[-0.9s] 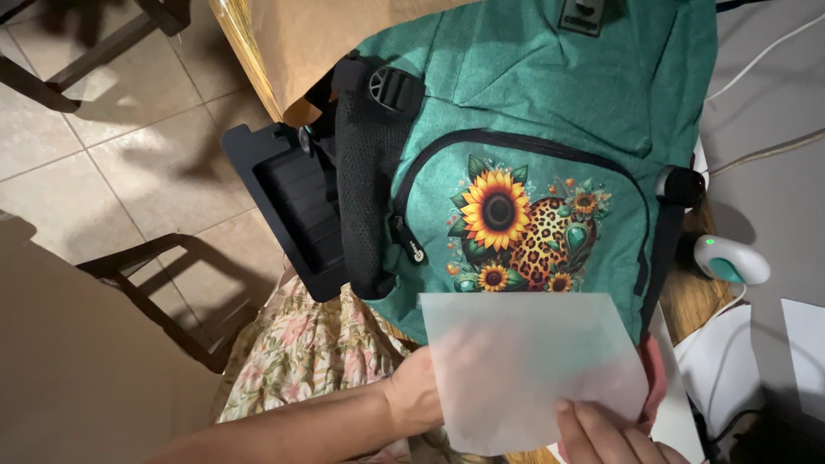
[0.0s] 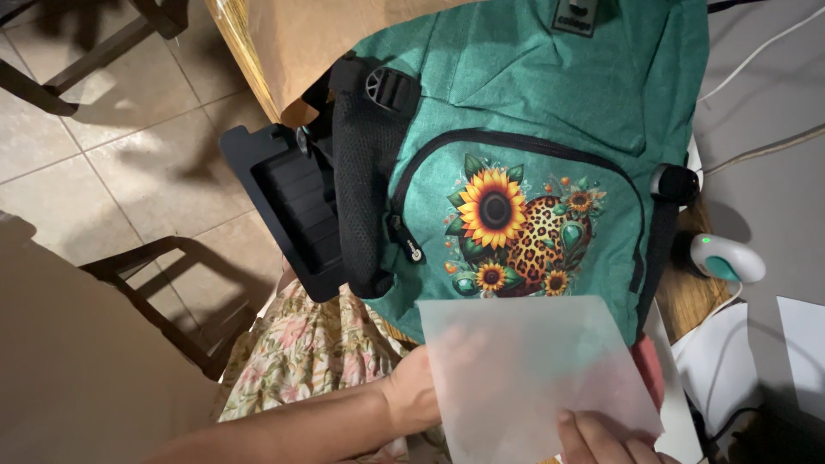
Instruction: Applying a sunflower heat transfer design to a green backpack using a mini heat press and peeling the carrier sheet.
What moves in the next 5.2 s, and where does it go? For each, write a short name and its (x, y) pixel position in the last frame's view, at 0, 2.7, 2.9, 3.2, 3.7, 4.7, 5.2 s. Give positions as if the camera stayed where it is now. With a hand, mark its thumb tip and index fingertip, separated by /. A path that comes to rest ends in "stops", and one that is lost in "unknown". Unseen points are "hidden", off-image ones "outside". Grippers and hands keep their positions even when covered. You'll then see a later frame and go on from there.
translucent carrier sheet: (535, 376) hidden (676, 418) (639, 390) (638, 388) (644, 385) (652, 383)
pink cloth: (648, 370) hidden (600, 458) stops
left hand: (481, 381)/(510, 361) (487, 383)/(519, 357) (488, 383)/(522, 357) (526, 402)/(546, 340) (526, 360)/(546, 298) (568, 335)/(581, 284) (583, 322)/(581, 273)

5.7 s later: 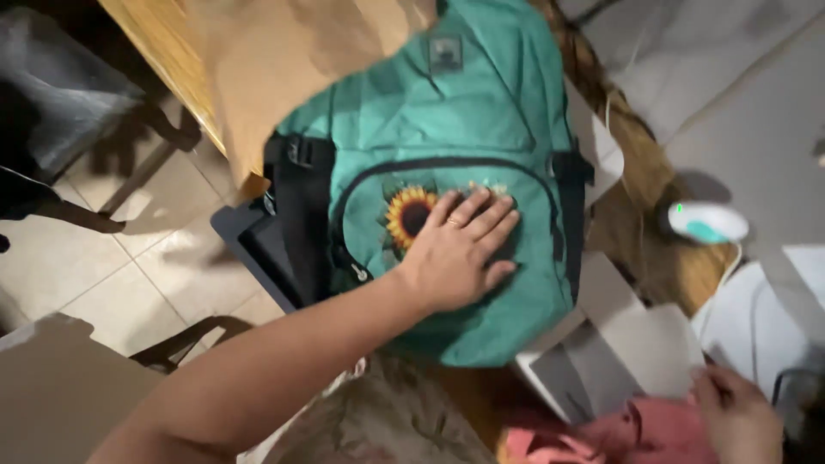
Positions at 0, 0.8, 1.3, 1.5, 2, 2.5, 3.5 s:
green backpack with sunflower design: (441, 174) (441, 174) (441, 174) (447, 174) (466, 144) (472, 146) (459, 146)
translucent carrier sheet: (634, 356) (638, 347) (648, 365) (658, 387) stops
left hand: (515, 268)/(519, 207) (444, 267)/(424, 186) (298, 261)/(265, 228) (318, 271)/(282, 229) (367, 253)/(320, 200) (425, 324)/(439, 250) (494, 279)/(542, 237)
right hand: (698, 370)/(698, 372) (697, 365)/(704, 367) (667, 386)/(672, 367) (543, 358)/(569, 322) (563, 314)/(622, 282) (497, 324)/(525, 292) (495, 318)/(523, 289)

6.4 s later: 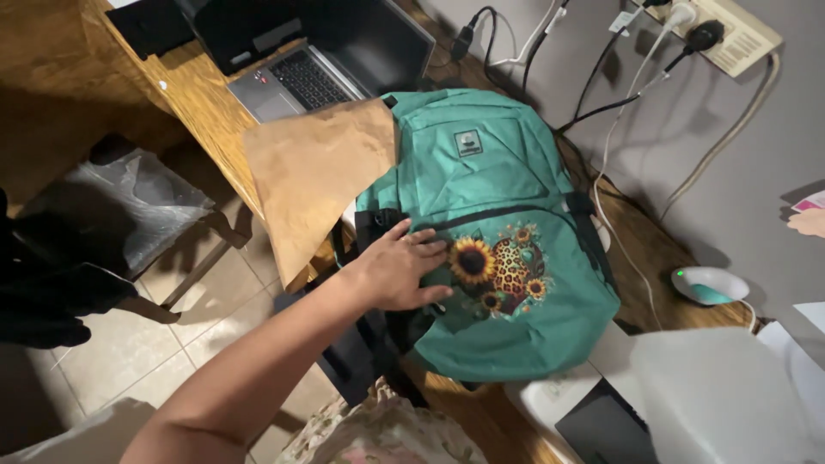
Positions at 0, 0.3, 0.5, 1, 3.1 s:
translucent carrier sheet: hidden (673, 278) (512, 239) (537, 230) (499, 263)
white and teal mini heat press: (709, 285) (709, 285) (709, 285) (709, 285) (671, 228)
left hand: (451, 292)/(447, 255) (450, 307)/(451, 280) (450, 325)/(450, 312) (442, 303)/(418, 300) (456, 351)/(459, 323)

